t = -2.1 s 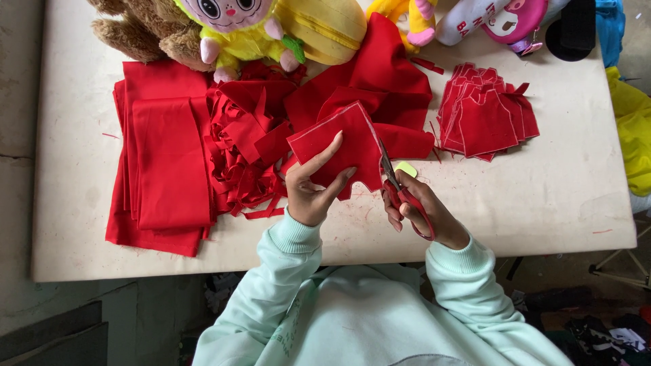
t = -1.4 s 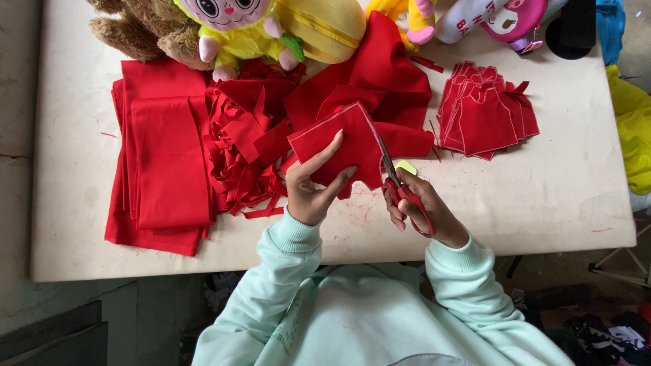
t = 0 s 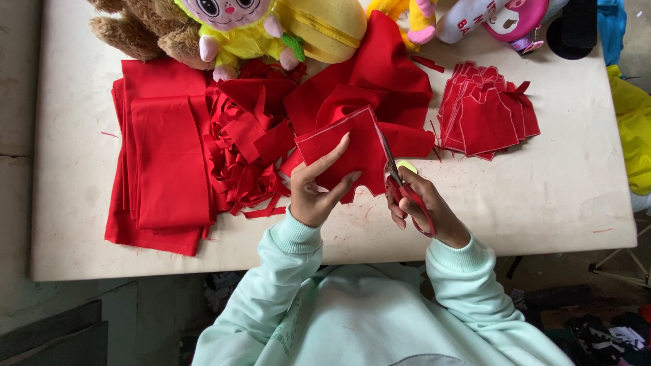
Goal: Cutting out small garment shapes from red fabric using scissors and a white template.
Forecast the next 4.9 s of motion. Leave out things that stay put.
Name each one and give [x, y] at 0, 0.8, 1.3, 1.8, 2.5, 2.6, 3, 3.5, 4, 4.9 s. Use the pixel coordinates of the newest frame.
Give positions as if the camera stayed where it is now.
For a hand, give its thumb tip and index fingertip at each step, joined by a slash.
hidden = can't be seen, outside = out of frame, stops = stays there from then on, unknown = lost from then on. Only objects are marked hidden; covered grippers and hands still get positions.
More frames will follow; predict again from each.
red fabric piece with white outline: [346, 149] [348, 153] [349, 153] [348, 153] [354, 158] [354, 158] [353, 156] [355, 159] stops
left hand: [361, 176]/[348, 140] [363, 180]/[350, 145] [362, 181]/[350, 147] [360, 181]/[347, 145] [366, 186]/[356, 148] [369, 185]/[357, 148] [365, 183]/[353, 148] [367, 185]/[356, 146] stops

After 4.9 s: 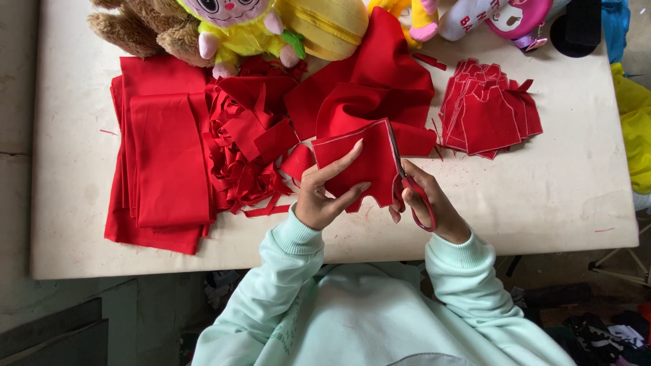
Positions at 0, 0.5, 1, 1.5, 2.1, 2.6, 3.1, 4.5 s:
red-handled scissors: [403, 175] [404, 173] [403, 173] [405, 170] [409, 163] [416, 154] [428, 152] [399, 187]
red fabric piece with white outline: [358, 161] [359, 163] [358, 162] [360, 168] [359, 168] [366, 195] [360, 164] [332, 135]
left hand: [368, 187]/[359, 149] [370, 187]/[361, 148] [369, 187]/[360, 148] [372, 193]/[366, 153] [372, 192]/[366, 149] [367, 198]/[348, 122] [344, 190]/[306, 141] [349, 157]/[336, 128]
right hand: [404, 194]/[387, 193] [403, 191]/[389, 189] [399, 189]/[392, 192] [407, 189]/[382, 181] [407, 181]/[393, 181] [381, 182]/[394, 165] [388, 157]/[407, 144] [402, 215]/[393, 201]

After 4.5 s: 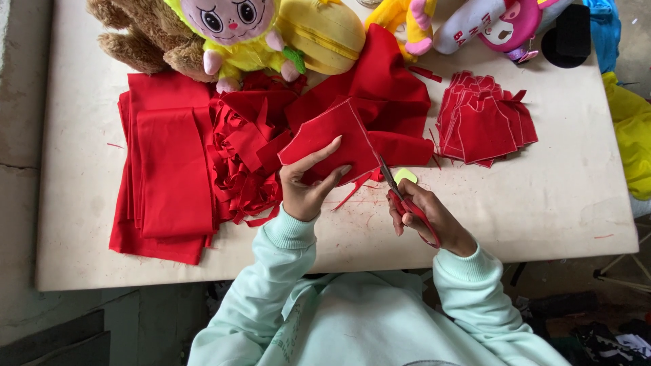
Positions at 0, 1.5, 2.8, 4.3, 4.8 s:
left hand: [348, 166]/[335, 138] [347, 169]/[333, 141] [351, 171]/[338, 141] [356, 174]/[341, 142] [360, 179]/[347, 144]

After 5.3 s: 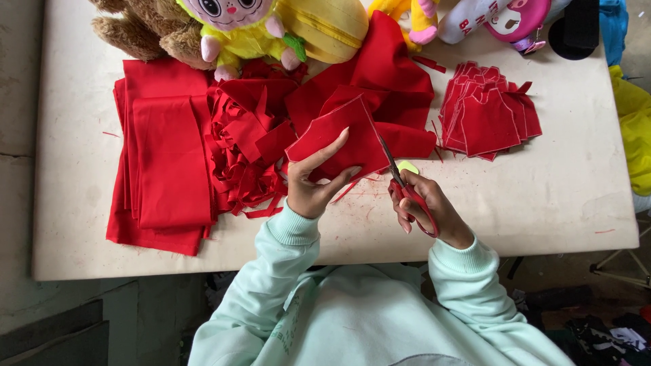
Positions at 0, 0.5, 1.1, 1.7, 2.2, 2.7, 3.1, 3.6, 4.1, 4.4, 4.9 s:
red fabric piece with white outline: [341, 141] [343, 141] [348, 143] [348, 142] [353, 147] [351, 144] [354, 147] stops
left hand: [358, 169]/[344, 133] [361, 170]/[347, 134] [365, 172]/[352, 135] [366, 171]/[353, 135] [370, 176]/[357, 139] [369, 173]/[354, 136] [370, 179]/[358, 140] stops

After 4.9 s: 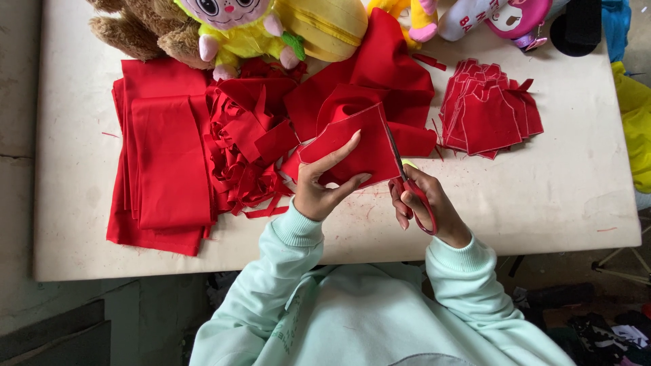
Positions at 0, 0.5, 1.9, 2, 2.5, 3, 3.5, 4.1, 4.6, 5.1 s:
red-handled scissors: [405, 179] [404, 179] [408, 176] [408, 176] [408, 175] [408, 176] [409, 173] [409, 173] [413, 172] [419, 166]
red fabric piece with white outline: [355, 147] [356, 147] [362, 157] [362, 157] [362, 155] [363, 158] [365, 160] [365, 159] [366, 164] [358, 174]
left hand: [369, 180]/[358, 140] [371, 179]/[360, 139] [374, 185]/[365, 146] [375, 187]/[366, 146] [374, 185]/[365, 145] [374, 186]/[367, 146] [378, 189]/[370, 147] [378, 187]/[371, 146] [377, 191]/[374, 152] [371, 189]/[373, 159]
right hand: [400, 196]/[394, 196] [405, 198]/[387, 195] [409, 192]/[386, 192] [408, 193]/[386, 192] [403, 189]/[390, 193] [413, 193]/[387, 192] [411, 187]/[388, 190] [412, 189]/[387, 190] [411, 186]/[396, 188] [417, 184]/[400, 178]

